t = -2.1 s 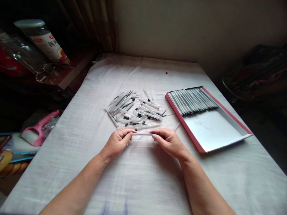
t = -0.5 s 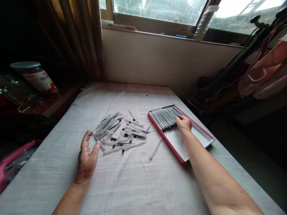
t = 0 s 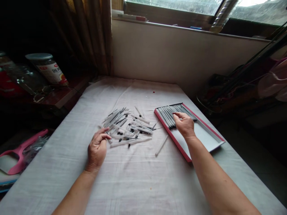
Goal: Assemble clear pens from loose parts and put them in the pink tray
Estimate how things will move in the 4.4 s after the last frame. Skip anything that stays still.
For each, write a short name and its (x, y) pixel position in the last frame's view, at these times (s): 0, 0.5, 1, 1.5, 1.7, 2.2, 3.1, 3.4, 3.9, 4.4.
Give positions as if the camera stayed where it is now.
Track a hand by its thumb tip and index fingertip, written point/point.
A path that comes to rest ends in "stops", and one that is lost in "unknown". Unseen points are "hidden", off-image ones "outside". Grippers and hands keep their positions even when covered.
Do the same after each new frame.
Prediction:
clear pen barrel: (140, 141) (136, 142) (147, 140) (152, 139) (155, 138) (157, 139) (150, 143) (147, 143) stops
thin ink refill: hidden hidden hidden hidden (124, 135) (126, 139) (141, 142) hidden hidden hidden
left hand: (105, 139)/(110, 139) (110, 140)/(113, 141) (119, 139)/(122, 134) (120, 136)/(122, 136) (120, 136)/(121, 135) (116, 144)/(117, 141) (133, 146)/(135, 140) (131, 144)/(130, 141) (131, 147)/(132, 143) (132, 147)/(130, 145)
right hand: (174, 115)/(171, 114) (145, 141)/(144, 141) (153, 143)/(152, 141) (158, 141)/(157, 138) (161, 140)/(161, 137) (163, 139)/(164, 138) (154, 143)/(152, 141) (156, 144)/(155, 144) (153, 145)/(150, 142) (153, 146)/(150, 142)

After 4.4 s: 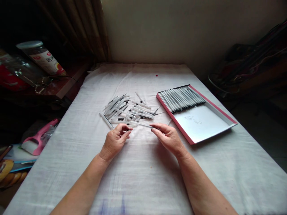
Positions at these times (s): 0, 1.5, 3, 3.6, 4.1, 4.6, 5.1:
clear pen barrel: (145, 125) (142, 130) (141, 129) stops
left hand: (130, 131)/(129, 130) (129, 130)/(131, 126) (127, 130)/(126, 129) (127, 129)/(125, 128) stops
right hand: (152, 130)/(149, 126) (152, 132)/(148, 129) (152, 130)/(150, 129) (152, 129)/(152, 135) (153, 129)/(153, 126) stops

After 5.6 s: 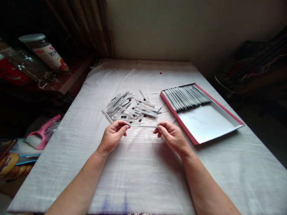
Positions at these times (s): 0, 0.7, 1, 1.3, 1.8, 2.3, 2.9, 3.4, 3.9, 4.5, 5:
clear pen barrel: (145, 126) (144, 128) (144, 128) (150, 135) (174, 122) (170, 125) (152, 125) (144, 128) (144, 132) (145, 122) (199, 91)
small black pen tip: (130, 127) (130, 127) (129, 127) (136, 129) (192, 123) (184, 131) hidden hidden hidden hidden hidden
clear pen cap: hidden hidden hidden hidden hidden hidden (125, 120) (129, 125) (132, 129) hidden hidden
left hand: (130, 126)/(128, 125) (130, 128)/(128, 126) (129, 127)/(128, 127) (135, 129)/(135, 128) (131, 117)/(132, 113) (132, 116)/(131, 119) (126, 120)/(123, 118) (130, 125)/(127, 123) (135, 128)/(131, 128) (129, 123)/(128, 119) (129, 125)/(130, 122)
right hand: (158, 126)/(157, 127) (155, 130)/(154, 129) (154, 131)/(153, 134) (150, 136)/(148, 135) (168, 122)/(168, 121) (171, 121)/(163, 121) (160, 128)/(155, 126) (155, 131)/(151, 130) (151, 134)/(146, 132) (155, 125)/(151, 123) (200, 95)/(200, 95)

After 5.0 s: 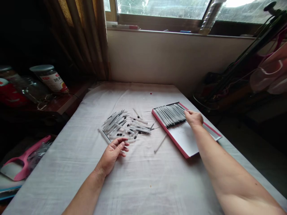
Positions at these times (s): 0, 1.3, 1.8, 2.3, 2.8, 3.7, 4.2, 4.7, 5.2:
clear pen barrel: hidden (142, 129) (149, 129) (155, 132) (160, 132) (149, 138) (149, 138) (155, 135) (153, 135)
thin ink refill: hidden hidden hidden hidden hidden (129, 139) (143, 138) hidden hidden
left hand: (126, 143)/(127, 140) (127, 144)/(127, 141) (127, 144)/(127, 141) (130, 133)/(132, 132) (130, 130)/(129, 131) (117, 141)/(116, 140) (132, 138)/(134, 134) (137, 138)/(135, 137) (136, 135)/(135, 135)
right hand: (184, 112)/(185, 112) (147, 131)/(147, 130) (154, 129)/(153, 127) (154, 136)/(153, 134) (159, 135)/(155, 129) (150, 141)/(144, 138) (149, 141)/(145, 138) (155, 138)/(152, 132) (154, 139)/(151, 133)

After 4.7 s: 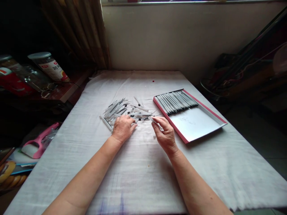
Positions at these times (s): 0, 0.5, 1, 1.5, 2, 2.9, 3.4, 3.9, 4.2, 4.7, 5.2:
clear pen barrel: (153, 121) (151, 121) (141, 124) (138, 130) (138, 131) (139, 131) (139, 131) (141, 132) (141, 132) (141, 132) (139, 131)
small black pen tip: hidden hidden (130, 126) (131, 128) (132, 129) stops
left hand: (136, 125)/(135, 124) (136, 122)/(135, 122) (130, 125)/(129, 124) (131, 127)/(131, 126) (132, 129)/(132, 128) stops
right hand: (154, 123)/(151, 117) (152, 124)/(149, 119) (146, 129)/(141, 125) (143, 132)/(140, 131) (141, 133)/(138, 132) (142, 133)/(141, 133) (142, 133)/(139, 129) (141, 134)/(141, 128) (141, 133)/(140, 128) (141, 134)/(141, 130) (142, 133)/(141, 132)

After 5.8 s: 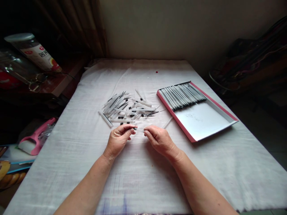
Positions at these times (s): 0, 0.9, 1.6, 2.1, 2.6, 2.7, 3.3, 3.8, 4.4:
clear pen barrel: (142, 130) (143, 125) (164, 126) (161, 117) (148, 124) (143, 127) (137, 131) stops
small black pen tip: (135, 128) (128, 126) (156, 135) hidden hidden hidden hidden hidden hidden
clear pen cap: hidden hidden hidden hidden (127, 120) (126, 124) (128, 126) (133, 128) (133, 127)
left hand: (135, 128)/(135, 127) (129, 127)/(128, 125) (138, 119)/(138, 118) (141, 114)/(140, 115) (130, 122)/(129, 115) (129, 123)/(127, 119) (130, 126)/(127, 122) (137, 128)/(135, 125) (136, 128)/(136, 124)
right hand: (145, 131)/(143, 134) (152, 126)/(152, 125) (170, 115)/(165, 115) (161, 120)/(158, 113) (151, 128)/(145, 124) (146, 132)/(140, 128) (141, 135)/(135, 130) (141, 135)/(136, 134) (141, 134)/(136, 133)

